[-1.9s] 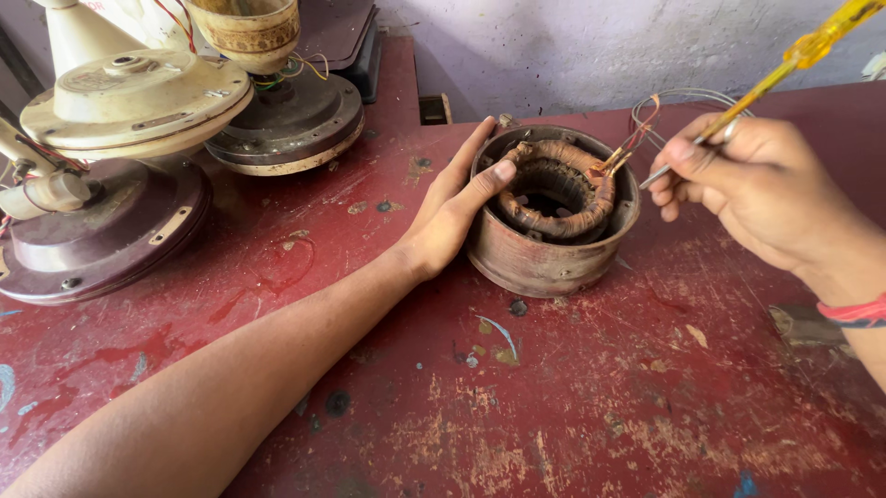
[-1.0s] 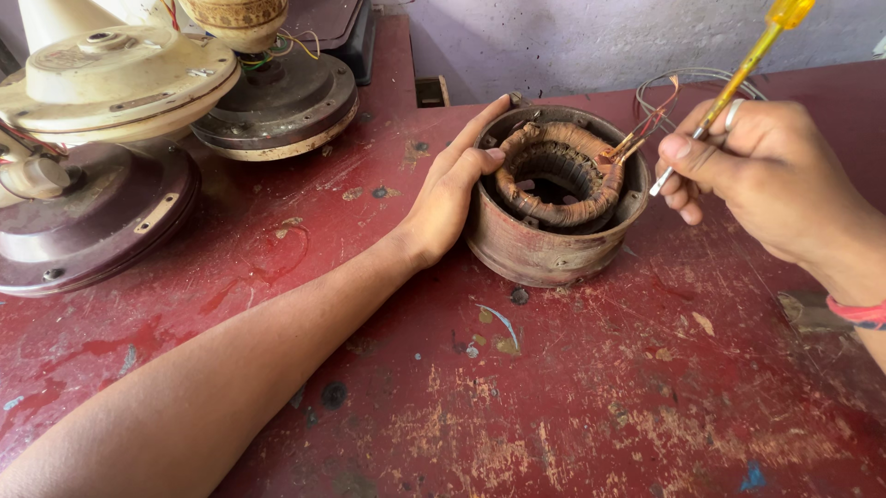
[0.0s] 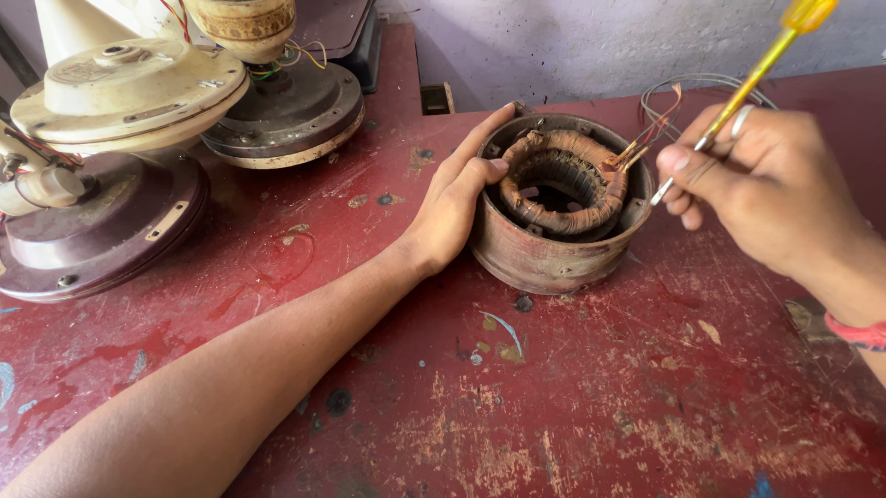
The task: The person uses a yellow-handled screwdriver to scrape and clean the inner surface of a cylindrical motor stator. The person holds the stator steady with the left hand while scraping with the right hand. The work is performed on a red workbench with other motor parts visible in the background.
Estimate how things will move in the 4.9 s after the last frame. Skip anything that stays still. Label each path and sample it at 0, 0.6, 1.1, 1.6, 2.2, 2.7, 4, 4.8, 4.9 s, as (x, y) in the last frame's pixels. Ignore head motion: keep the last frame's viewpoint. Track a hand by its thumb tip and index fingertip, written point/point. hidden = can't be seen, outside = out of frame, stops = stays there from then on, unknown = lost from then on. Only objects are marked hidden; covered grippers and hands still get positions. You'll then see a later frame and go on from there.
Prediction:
yellow-handled screwdriver: (755, 77) (759, 74) (765, 74) (746, 84) (749, 86) (781, 79) (783, 80) (751, 111) (755, 115)
left hand: (496, 167)/(511, 109) (494, 169)/(510, 111) (493, 169)/(511, 110) (492, 171)/(510, 112) (492, 169)/(510, 113) (494, 162)/(503, 114) (517, 170)/(481, 103) (480, 204)/(491, 130) (476, 206)/(488, 131)
right hand: (670, 161)/(667, 180) (661, 171)/(658, 187) (656, 171)/(654, 190) (646, 181)/(647, 200) (638, 184)/(638, 200) (663, 162)/(662, 184) (674, 145)/(663, 172) (658, 190)/(646, 215) (662, 185)/(648, 210)

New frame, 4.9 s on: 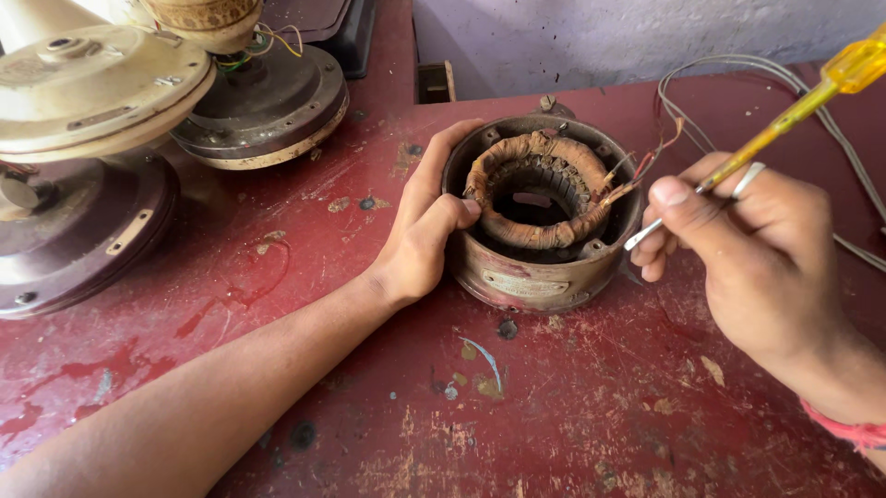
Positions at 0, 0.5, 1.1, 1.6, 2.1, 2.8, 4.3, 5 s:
yellow-handled screwdriver: (786, 120) (785, 118) (813, 97) (804, 114) (807, 105) (797, 106) (807, 108) (798, 138)
right hand: (671, 196)/(654, 222) (667, 175)/(652, 202) (672, 180)/(657, 207) (665, 194)/(655, 220) (671, 184)/(661, 218) (667, 187)/(665, 223) (667, 176)/(671, 221) (663, 201)/(668, 230)

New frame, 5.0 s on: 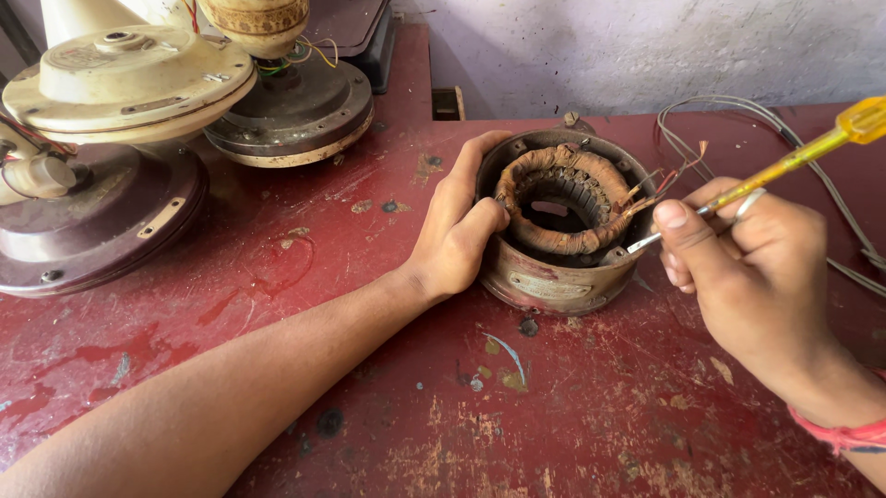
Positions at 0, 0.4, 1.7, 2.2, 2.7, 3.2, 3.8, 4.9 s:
yellow-handled screwdriver: (792, 162) (790, 164) (786, 158) (779, 159) (781, 160) (801, 148) (814, 137) (801, 140)
right hand: (670, 215)/(674, 244) (663, 208)/(666, 241) (659, 201)/(667, 233) (652, 209)/(658, 239) (671, 207)/(671, 245) (676, 194)/(682, 250) (682, 189)/(688, 243) (677, 197)/(684, 231)

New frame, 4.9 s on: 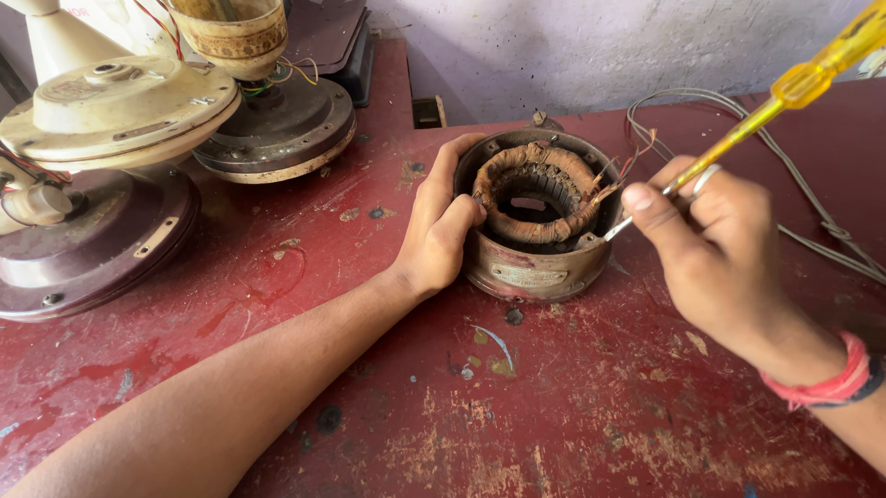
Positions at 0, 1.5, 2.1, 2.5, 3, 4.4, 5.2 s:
yellow-handled screwdriver: (752, 125) (758, 141) (746, 147) (743, 144) (750, 148) (747, 150) (793, 112)
left hand: (471, 209)/(485, 138) (472, 209)/(483, 139) (472, 209)/(483, 138) (472, 209)/(484, 138) (472, 209)/(485, 138) (471, 208)/(484, 138) (491, 206)/(477, 138)
right hand: (645, 185)/(656, 217) (631, 195)/(638, 230) (624, 208)/(628, 235) (625, 203)/(627, 232) (628, 198)/(633, 236) (618, 199)/(628, 232) (698, 141)/(683, 172)

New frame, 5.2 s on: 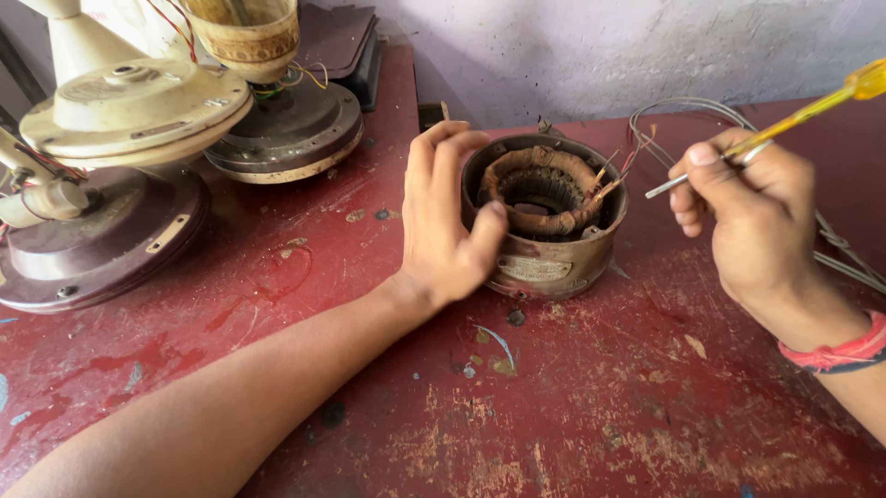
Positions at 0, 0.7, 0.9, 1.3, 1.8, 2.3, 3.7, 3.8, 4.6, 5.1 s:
yellow-handled screwdriver: (792, 122) (780, 118) (771, 128) (758, 130) (762, 130) (757, 134) (763, 133) (764, 135) (740, 155) (733, 153)
left hand: (495, 209)/(482, 142) (535, 257)/(525, 251) (505, 236)/(504, 215) (477, 178)/(468, 137) (468, 193)/(487, 164) stops
right hand: (698, 149)/(684, 179) (678, 163)/(666, 190) (669, 178)/(654, 203) (654, 185)/(648, 207) (647, 186)/(647, 220) (643, 189)/(649, 223) (639, 191)/(645, 227) (638, 189)/(644, 230) (621, 204)/(628, 235) (622, 213)/(627, 241)

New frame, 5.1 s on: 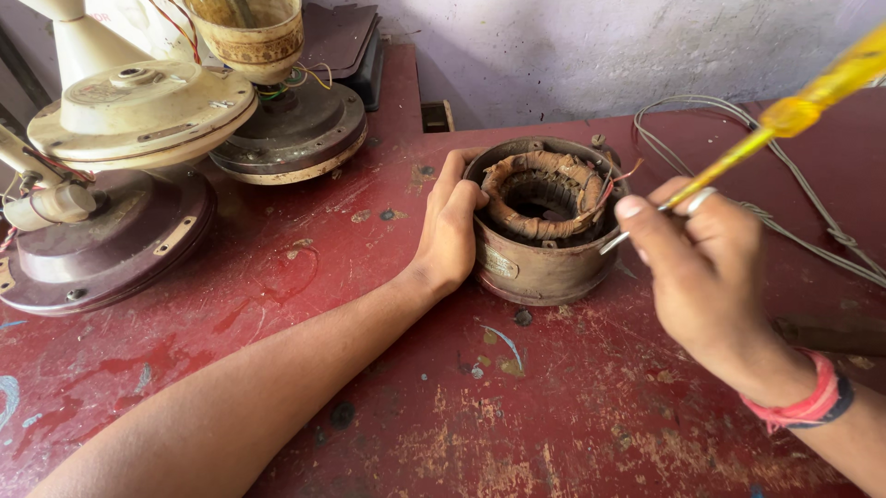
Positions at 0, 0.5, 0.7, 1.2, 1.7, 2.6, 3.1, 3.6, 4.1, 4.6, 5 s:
yellow-handled screwdriver: (741, 152) (754, 150) (750, 153) (757, 150) (745, 162) (750, 157) (737, 142) (736, 128) (757, 119) (767, 126) (755, 129)
right hand: (628, 212)/(634, 240) (635, 198)/(640, 233) (631, 200)/(639, 235) (628, 203)/(634, 238) (621, 202)/(629, 236) (619, 207)/(630, 248) (635, 206)/(642, 234) (648, 193)/(644, 223) (650, 179)/(648, 215) (655, 180)/(659, 219) (647, 186)/(649, 223)

